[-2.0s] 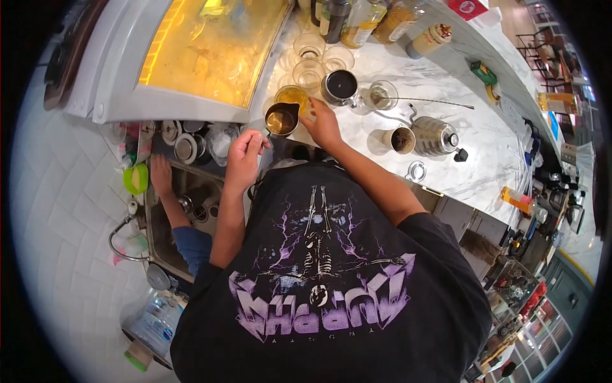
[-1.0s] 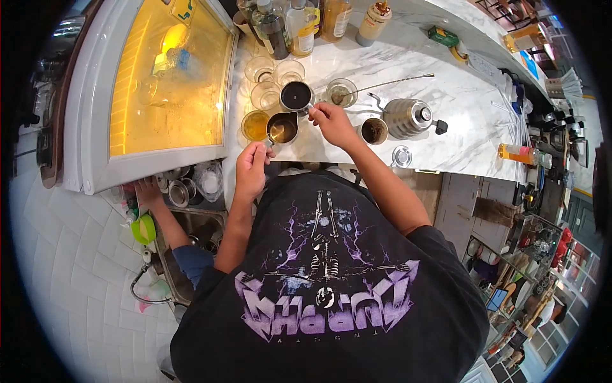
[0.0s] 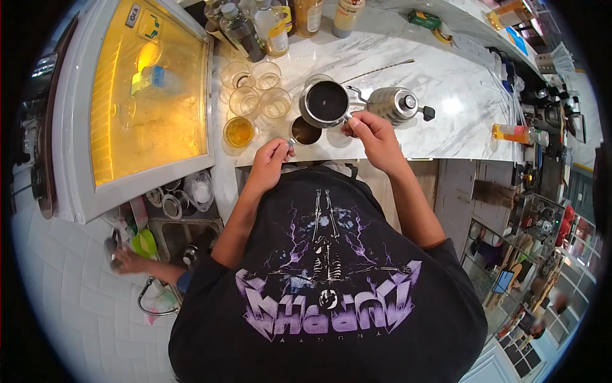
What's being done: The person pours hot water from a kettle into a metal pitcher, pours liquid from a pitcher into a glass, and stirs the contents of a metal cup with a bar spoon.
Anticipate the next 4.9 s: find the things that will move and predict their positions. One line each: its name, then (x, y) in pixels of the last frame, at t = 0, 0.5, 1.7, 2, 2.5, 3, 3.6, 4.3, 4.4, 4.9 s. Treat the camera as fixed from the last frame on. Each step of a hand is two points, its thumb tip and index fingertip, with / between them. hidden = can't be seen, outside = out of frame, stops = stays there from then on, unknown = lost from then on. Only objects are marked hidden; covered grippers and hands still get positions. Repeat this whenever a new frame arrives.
small dark metal pitcher: (305, 131) (305, 133) (288, 143) (284, 144) (281, 144) stops
steel coffee filter cup with handle: (325, 102) (321, 121) (295, 128) (290, 130) (284, 132) stops
left hand: (285, 145)/(291, 150) (291, 142)/(296, 148) (276, 148)/(283, 151) (271, 148)/(277, 152) (266, 146)/(273, 149) stops
right hand: (352, 121)/(346, 128) (343, 137)/(339, 144) (317, 138)/(314, 145) (312, 139)/(311, 144) (306, 140)/(305, 146) (306, 142)/(306, 146) (306, 141)/(307, 145) (364, 81)/(362, 82) (366, 75)/(364, 78) (358, 73)/(351, 74)

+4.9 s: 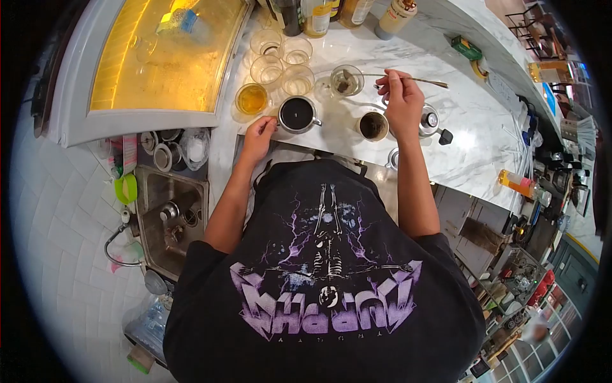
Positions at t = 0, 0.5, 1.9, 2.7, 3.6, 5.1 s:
long twisted bar spoon: (396, 77) (368, 119) (338, 133) (333, 139) (331, 140) (335, 136)
right hand: (392, 74)/(384, 73) (362, 115)/(356, 114) (328, 128)/(325, 128) (315, 133)/(314, 133) (313, 132)/(313, 131) (324, 130)/(320, 130)

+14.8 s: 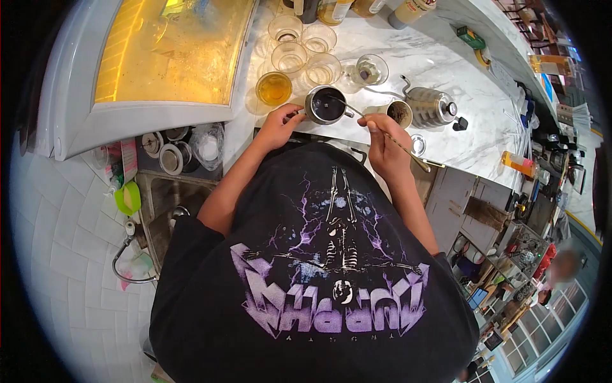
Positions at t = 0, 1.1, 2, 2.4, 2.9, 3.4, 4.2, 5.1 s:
long twisted bar spoon: (379, 127) (373, 145) (381, 139) (380, 139) (382, 133) (384, 131) (364, 133) (373, 133)
right hand: (366, 124)/(368, 122) (362, 141)/(365, 138) (370, 137)/(373, 135) (370, 137)/(373, 135) (372, 131)/(372, 126) (375, 128)/(373, 125) (345, 127)/(351, 125) (359, 127)/(362, 124)

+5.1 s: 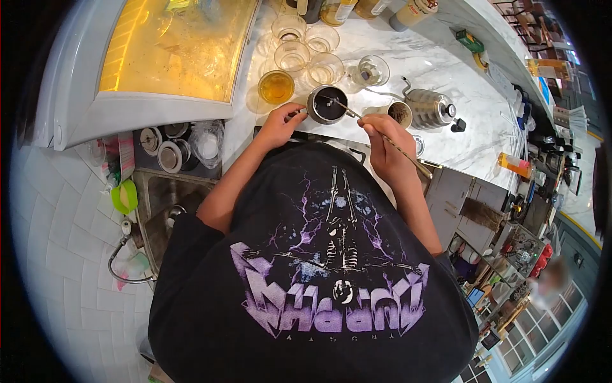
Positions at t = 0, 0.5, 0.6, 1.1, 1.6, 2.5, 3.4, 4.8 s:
right hand: (364, 127)/(367, 123) (368, 130)/(370, 128) (364, 129)/(366, 126) (364, 125)/(366, 123) (364, 123)/(367, 120) (368, 119)/(368, 119) stops

